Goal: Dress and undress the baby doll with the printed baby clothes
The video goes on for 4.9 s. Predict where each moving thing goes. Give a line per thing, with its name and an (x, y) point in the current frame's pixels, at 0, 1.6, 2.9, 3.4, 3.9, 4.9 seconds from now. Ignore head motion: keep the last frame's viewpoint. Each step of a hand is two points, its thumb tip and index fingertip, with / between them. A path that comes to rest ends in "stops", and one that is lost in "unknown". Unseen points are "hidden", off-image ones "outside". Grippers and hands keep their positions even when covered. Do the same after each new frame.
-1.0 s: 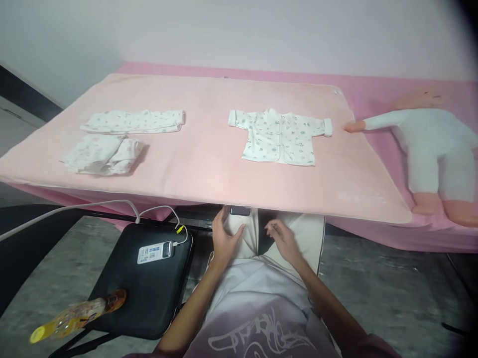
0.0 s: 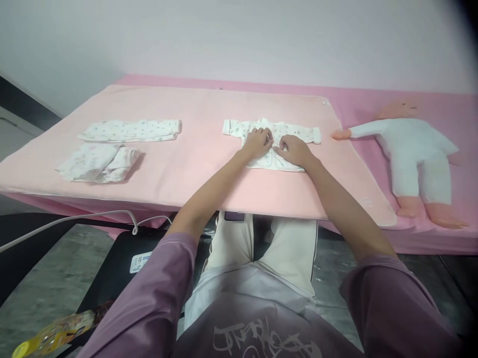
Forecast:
left hand: (272, 140)/(272, 139) (289, 115)/(285, 120) (286, 121)/(290, 123) (281, 119)/(283, 115) (289, 124)/(283, 129) (287, 126)/(286, 118)
right hand: (275, 148)/(284, 149) (300, 144)/(305, 148) (298, 166)/(291, 153) (297, 165)/(307, 165) (302, 168)/(307, 171) (299, 161)/(294, 154)

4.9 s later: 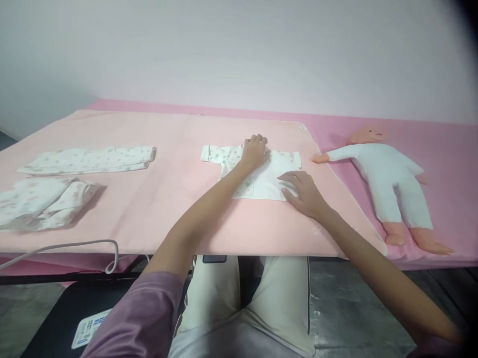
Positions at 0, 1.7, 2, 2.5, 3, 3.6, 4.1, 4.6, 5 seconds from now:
left hand: (269, 151)/(268, 143) (253, 155)/(246, 152) unknown
right hand: (283, 189)/(277, 181) (244, 178)/(259, 182) (240, 179)/(258, 181) (209, 192)/(198, 188) (206, 200)/(190, 194) (205, 200)/(191, 199) (229, 169)/(223, 167) (230, 165)/(231, 155) (230, 158)/(237, 145)

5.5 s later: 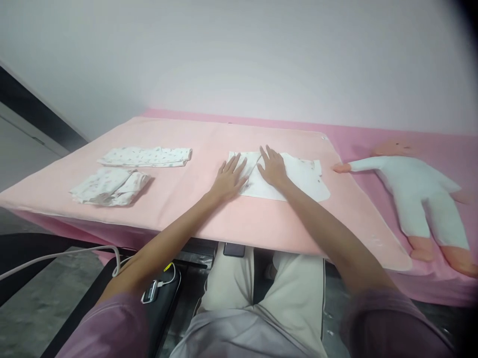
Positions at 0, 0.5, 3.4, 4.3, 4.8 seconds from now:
left hand: (248, 179)/(247, 163) (247, 163)/(245, 155) unknown
right hand: (260, 164)/(263, 148) (299, 168)/(303, 159) (251, 316)/(246, 292) (239, 247)/(246, 248) (255, 250)/(252, 254)

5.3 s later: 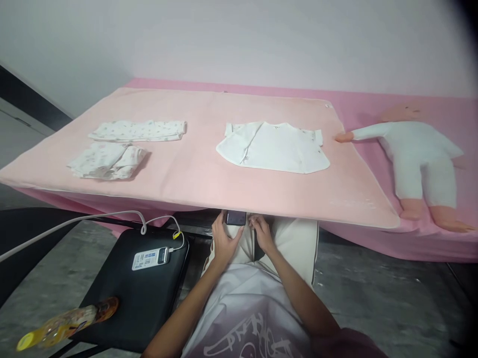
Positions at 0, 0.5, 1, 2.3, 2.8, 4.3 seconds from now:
dark smartphone: (236, 218) (236, 218) (236, 218) (257, 229) (262, 226) (262, 227)
left hand: (240, 227)/(223, 211) (241, 227)/(223, 211) (230, 228)/(223, 216) (248, 227)/(255, 223) (255, 220)/(260, 217) (253, 221)/(257, 218)
right hand: (252, 219)/(251, 223) (252, 219)/(251, 223) (252, 219)/(250, 223) (261, 228)/(261, 224) (266, 226)/(268, 216) (263, 230)/(267, 217)

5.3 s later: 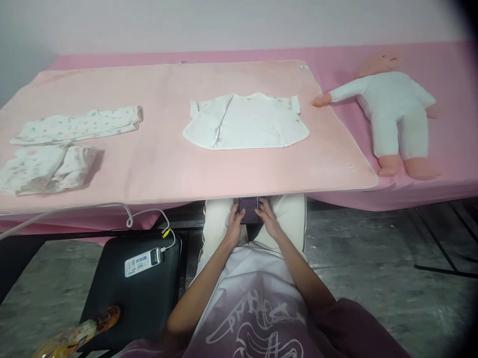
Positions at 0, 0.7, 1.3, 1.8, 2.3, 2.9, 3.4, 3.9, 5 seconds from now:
right hand: (256, 209)/(255, 200) (252, 209)/(255, 200) (254, 210)/(255, 200) (255, 209)/(255, 201) (254, 212)/(254, 200) (248, 217)/(253, 200) (253, 210)/(253, 200) (248, 216)/(253, 200) (249, 215)/(253, 200)

